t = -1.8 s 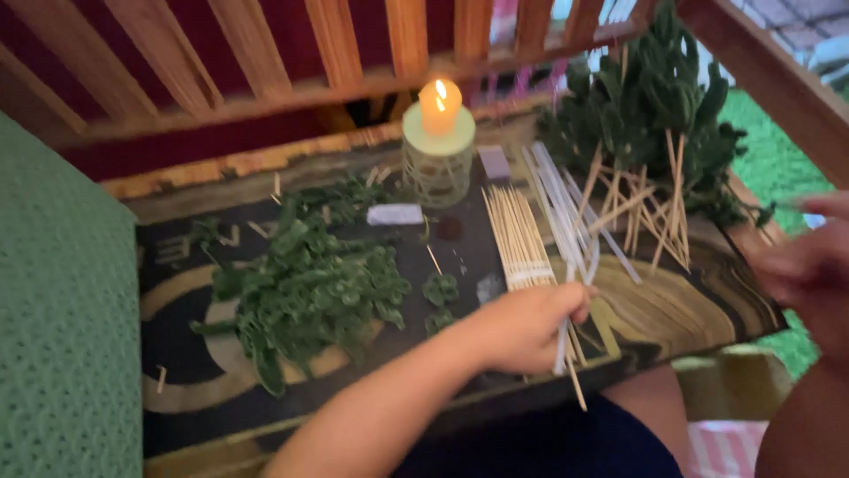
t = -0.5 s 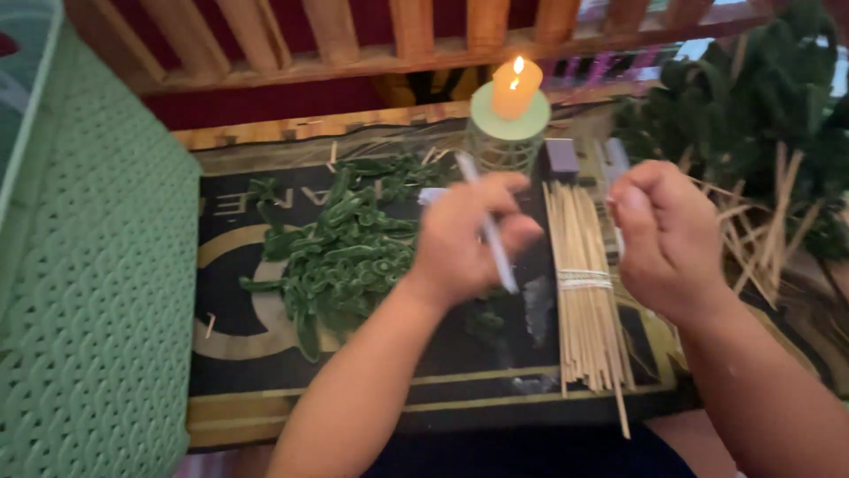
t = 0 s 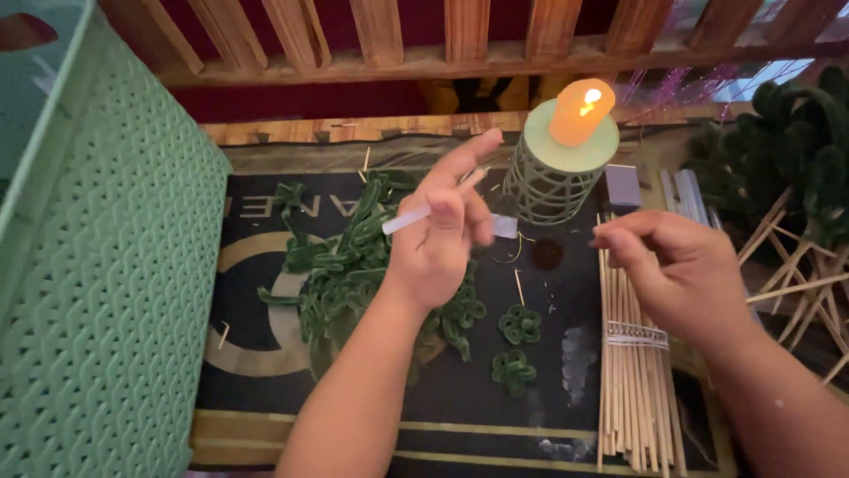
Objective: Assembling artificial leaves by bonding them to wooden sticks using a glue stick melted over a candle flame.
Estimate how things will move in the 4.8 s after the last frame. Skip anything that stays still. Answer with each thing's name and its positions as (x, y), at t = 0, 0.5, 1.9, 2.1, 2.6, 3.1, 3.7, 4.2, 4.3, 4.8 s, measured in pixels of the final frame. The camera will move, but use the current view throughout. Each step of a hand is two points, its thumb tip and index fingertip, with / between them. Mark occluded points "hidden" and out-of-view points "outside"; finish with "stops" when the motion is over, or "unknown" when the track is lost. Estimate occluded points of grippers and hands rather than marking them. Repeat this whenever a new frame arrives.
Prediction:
translucent glue stick: (427, 210) (462, 191) (377, 205) (368, 198) (407, 169) (510, 81) (523, 93) stops
left hand: (445, 190)/(487, 137) (484, 178)/(485, 161) (415, 225)/(386, 217) (415, 216)/(384, 201) (461, 184)/(436, 137) (506, 56)/(546, 53) (542, 80)/(525, 52) (547, 70)/(537, 51) stops
right hand: (618, 243)/(605, 239) (573, 282)/(566, 259) (573, 296)/(574, 277) (579, 293)/(582, 276) (575, 293)/(579, 280) (573, 292)/(572, 274) (568, 304)/(562, 266) (625, 288)/(596, 270) (624, 335)/(604, 317) (624, 404)/(627, 409)

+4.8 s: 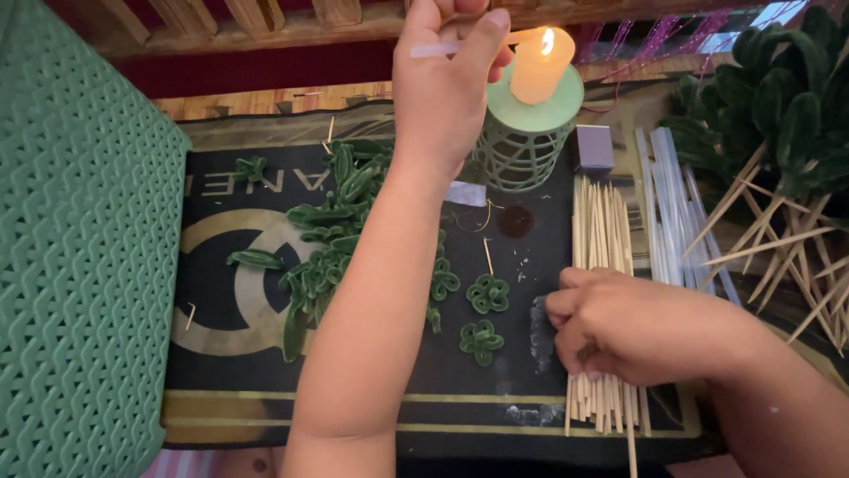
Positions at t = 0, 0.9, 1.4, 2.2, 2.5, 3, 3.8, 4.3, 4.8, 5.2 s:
translucent glue stick: (475, 44) (471, 44) (474, 46) (485, 46) (488, 47) (489, 47) (488, 49) (487, 48) (444, 30) (456, 204)
wooden skewer: hidden (560, 413) (586, 350) (623, 261) (621, 262) (611, 267) (609, 271) (610, 267) (611, 278) (592, 304)
left hand: (493, 21)/(485, 6) (494, 20)/(488, 8) (498, 27)/(492, 14) (506, 26)/(501, 16) (509, 25)/(509, 20) (512, 27)/(509, 22) (510, 29)/(511, 24) (509, 29)/(509, 24) outside/(483, 9) (496, 207)/(484, 192)
right hand: (593, 370)/(596, 375) (576, 434)/(573, 439) (803, 313)/(762, 332) (615, 183)/(592, 164) (611, 194)/(587, 171) (605, 206)/(583, 177) (601, 212)/(578, 182) (599, 211)/(577, 184) (593, 219)/(572, 189) (557, 251)/(538, 221)

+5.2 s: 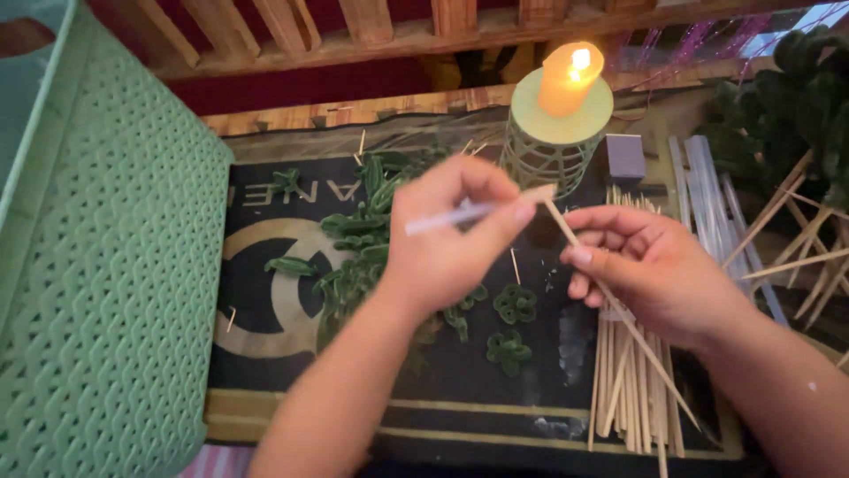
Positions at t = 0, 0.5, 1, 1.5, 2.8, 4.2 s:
translucent glue stick: (478, 211) (482, 254) (498, 263) (481, 253) (408, 207) (442, 210)
wooden skewer: (620, 312) (601, 312) (602, 320) (600, 316) (604, 289) (598, 284)
green pipe-cleaner leaf: hidden (372, 189) (372, 189) (372, 189) hidden (515, 243)
left hand: (519, 214)/(506, 199) (499, 240)/(494, 241) (512, 257)/(507, 256) (501, 255)/(491, 250) (445, 194)/(436, 197) (490, 239)/(463, 222)
right hand: (582, 258)/(563, 226) (570, 268)/(555, 236) (569, 271)/(551, 235) (569, 271)/(549, 238) (594, 257)/(570, 227) (575, 277)/(557, 261)

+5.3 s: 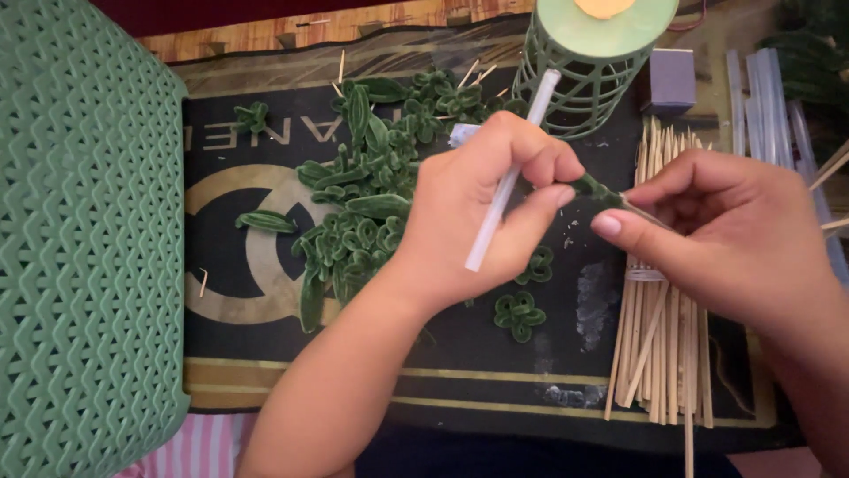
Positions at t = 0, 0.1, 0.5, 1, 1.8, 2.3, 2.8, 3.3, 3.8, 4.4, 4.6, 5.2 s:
translucent glue stick: (512, 170) (521, 177) (501, 160) (511, 160) (392, 22) outside outside outside stops
wooden skewer: (653, 220) (657, 223) (669, 231) (666, 245) (689, 217) (806, 173) (800, 205) (796, 208) (798, 214) (790, 203) (783, 198) (791, 193)
green pipe-cleaner leaf: (588, 187) (589, 187) (575, 192) (580, 229) (568, 166) outside outside outside outside outside outside outside
left hand: (555, 202)/(540, 183) (562, 205)/(548, 190) (568, 204)/(523, 169) (558, 215)/(522, 168) (304, 54)/(391, 32) outside outside outside stops
right hand: (616, 227)/(635, 219) (618, 219)/(640, 223) (629, 229)/(657, 242) (632, 258)/(672, 274) (640, 227)/(644, 204) (835, 118)/outside (830, 114)/(799, 59) (818, 117)/(789, 62) (822, 124)/(786, 69) (821, 112)/(788, 100) (830, 95)/(803, 113) (832, 99)/(803, 109)

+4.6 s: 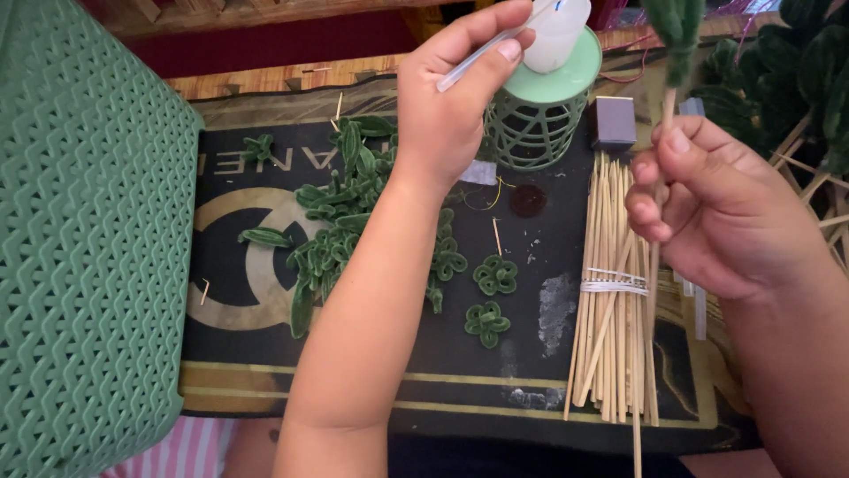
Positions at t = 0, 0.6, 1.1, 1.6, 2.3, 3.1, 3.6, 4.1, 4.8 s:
translucent glue stick: (494, 45) (490, 47) (489, 49) (485, 51) (532, 135) (586, 178) (553, 154) (536, 137) (572, 201)
wooden skewer: (659, 212) (662, 208) (658, 206) (653, 210) (649, 197) (643, 209) (643, 199) (640, 205) (642, 207)
green pipe-cleaner leaf: (677, 27) (671, 29) (662, 32) (638, 37) (638, 35) (610, 48) (616, 57) (590, 67) (602, 70)
left hand: (509, 53)/(521, 12) (507, 54)/(520, 13) (506, 56)/(517, 15) (506, 57)/(514, 19) (596, 130)/(570, 125) (613, 159)/(600, 176) (590, 148)/(571, 128) (566, 115)/(529, 128) (585, 133)/(587, 124)
right hand: (679, 137)/(665, 150) (680, 140)/(661, 146) (675, 140)/(657, 148) (670, 154)/(650, 155) (658, 148)/(641, 142) (650, 173)/(639, 150) (645, 173)/(686, 144) (635, 177)/(689, 162) (641, 175)/(687, 160)

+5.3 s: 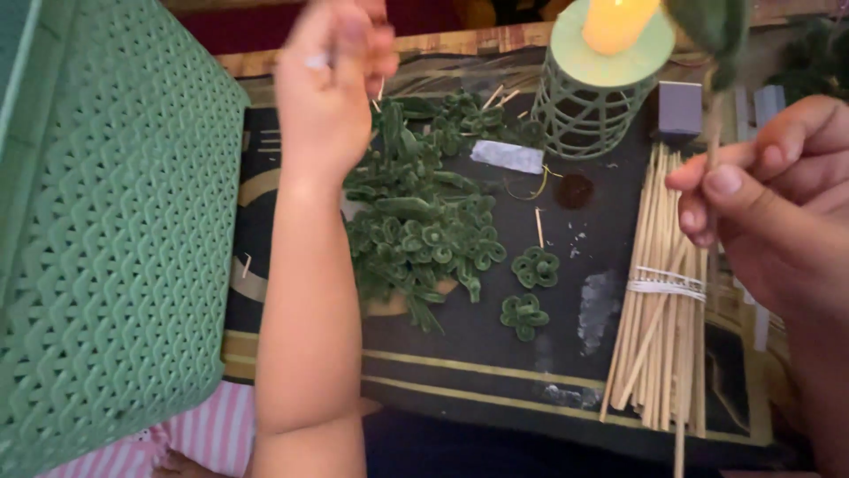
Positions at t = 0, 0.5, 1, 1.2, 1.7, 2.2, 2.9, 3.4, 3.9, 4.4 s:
translucent glue stick: (325, 58) (357, 83) (322, 64) (466, 133) (513, 139) (532, 143) (534, 153) (505, 129) (320, 115) outside
wooden skewer: (712, 199) (673, 221) (651, 220) (640, 221) (642, 235) (642, 226) (636, 231) (630, 236) (671, 210) (797, 142)
green pipe-cleaner leaf: (710, 27) (549, 122) (524, 152) (541, 169) (553, 189) (575, 189) (578, 195) (546, 217) (549, 137) outside
green pipe-cleaner leaf: (391, 129) (390, 119) (411, 108) (544, 201) (534, 172) (558, 182) (566, 187) (566, 202) (627, 129) outside
left hand: (356, 38)/(376, 29) (371, 114)/(363, 92) (389, 122)/(339, 80) (505, 200)/(481, 166) (520, 186)/(522, 164) (540, 181)/(540, 162) (545, 188)/(544, 167) (533, 180)/(524, 156) (319, 58)/(388, 8) outside
right hand: (733, 180)/(773, 156) (660, 213)/(694, 192) (641, 219)/(668, 202) (631, 224)/(656, 202) (619, 238)/(642, 213) (603, 240)/(646, 209) (606, 238)/(640, 216) (605, 236)/(655, 242) (671, 191)/(736, 174) (800, 85)/outside

